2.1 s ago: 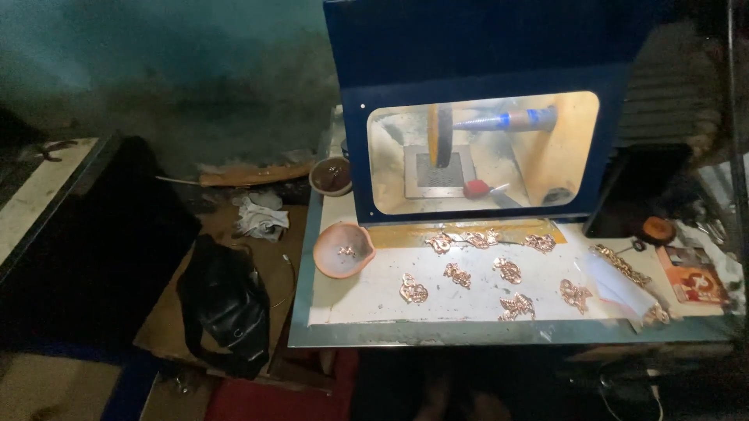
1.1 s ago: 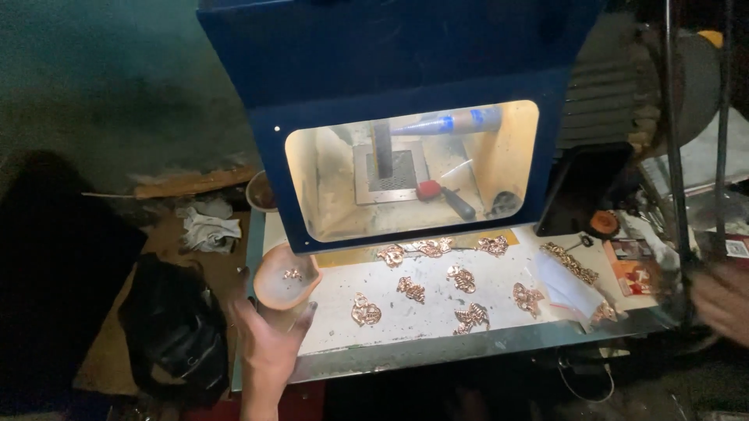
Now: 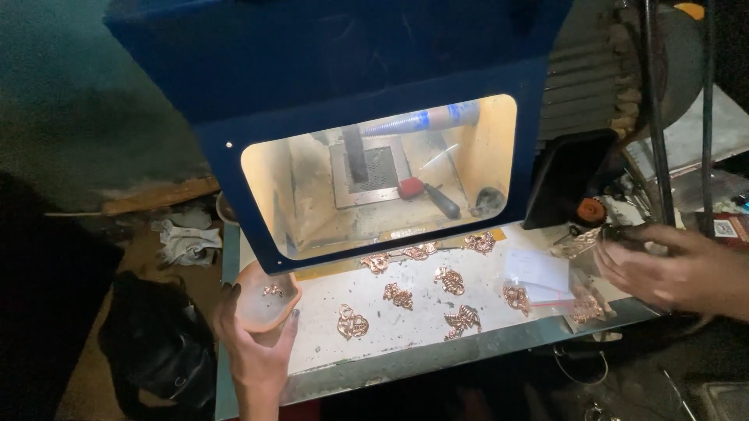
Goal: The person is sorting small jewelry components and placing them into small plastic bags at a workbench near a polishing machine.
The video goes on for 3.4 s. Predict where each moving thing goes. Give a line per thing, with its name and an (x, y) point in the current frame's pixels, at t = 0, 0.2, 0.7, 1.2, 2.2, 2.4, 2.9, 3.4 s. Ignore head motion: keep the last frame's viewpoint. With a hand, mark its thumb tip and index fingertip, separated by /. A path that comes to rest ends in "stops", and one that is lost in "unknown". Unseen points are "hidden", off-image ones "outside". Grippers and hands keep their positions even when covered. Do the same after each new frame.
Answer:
gold link chain: (580, 242) (570, 245) (545, 254) (545, 254) (545, 254) (542, 252) (574, 239) (604, 245)
right hand: (646, 226)/(599, 238) (652, 231)/(603, 243) (661, 250)/(622, 229) unknown

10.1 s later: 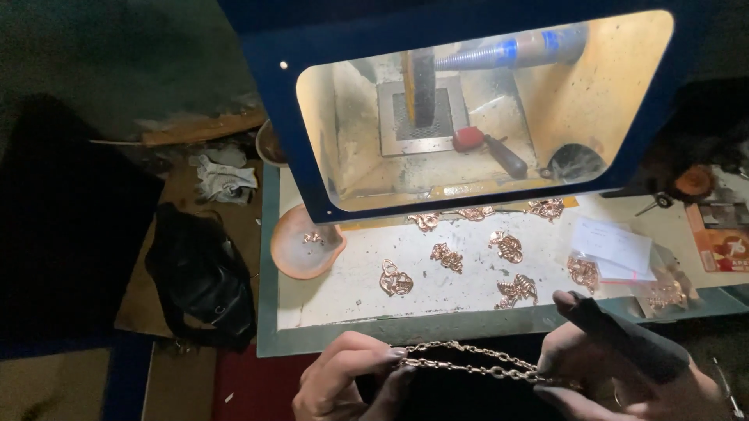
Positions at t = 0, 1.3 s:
left hand: (409, 363)/(400, 354) (398, 360)/(382, 357)
right hand: (560, 391)/(560, 290) (575, 389)/(579, 304)

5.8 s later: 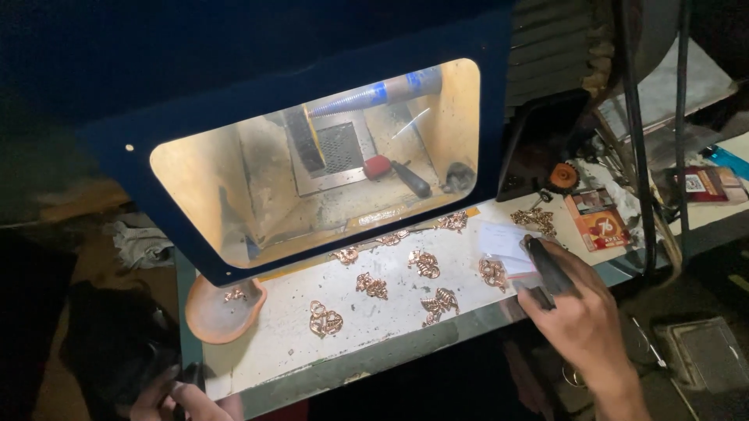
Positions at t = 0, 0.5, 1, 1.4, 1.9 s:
clear plastic bag with white paper slip: (508, 249) (538, 231) (592, 198) (581, 208) (585, 218)
left hand: (194, 384)/(181, 392) (169, 388)/(170, 381) stops
right hand: (514, 291)/(539, 249) (576, 255)/(591, 266) (611, 221)/(641, 215) (588, 246)/(628, 243) (603, 268)/(627, 262)

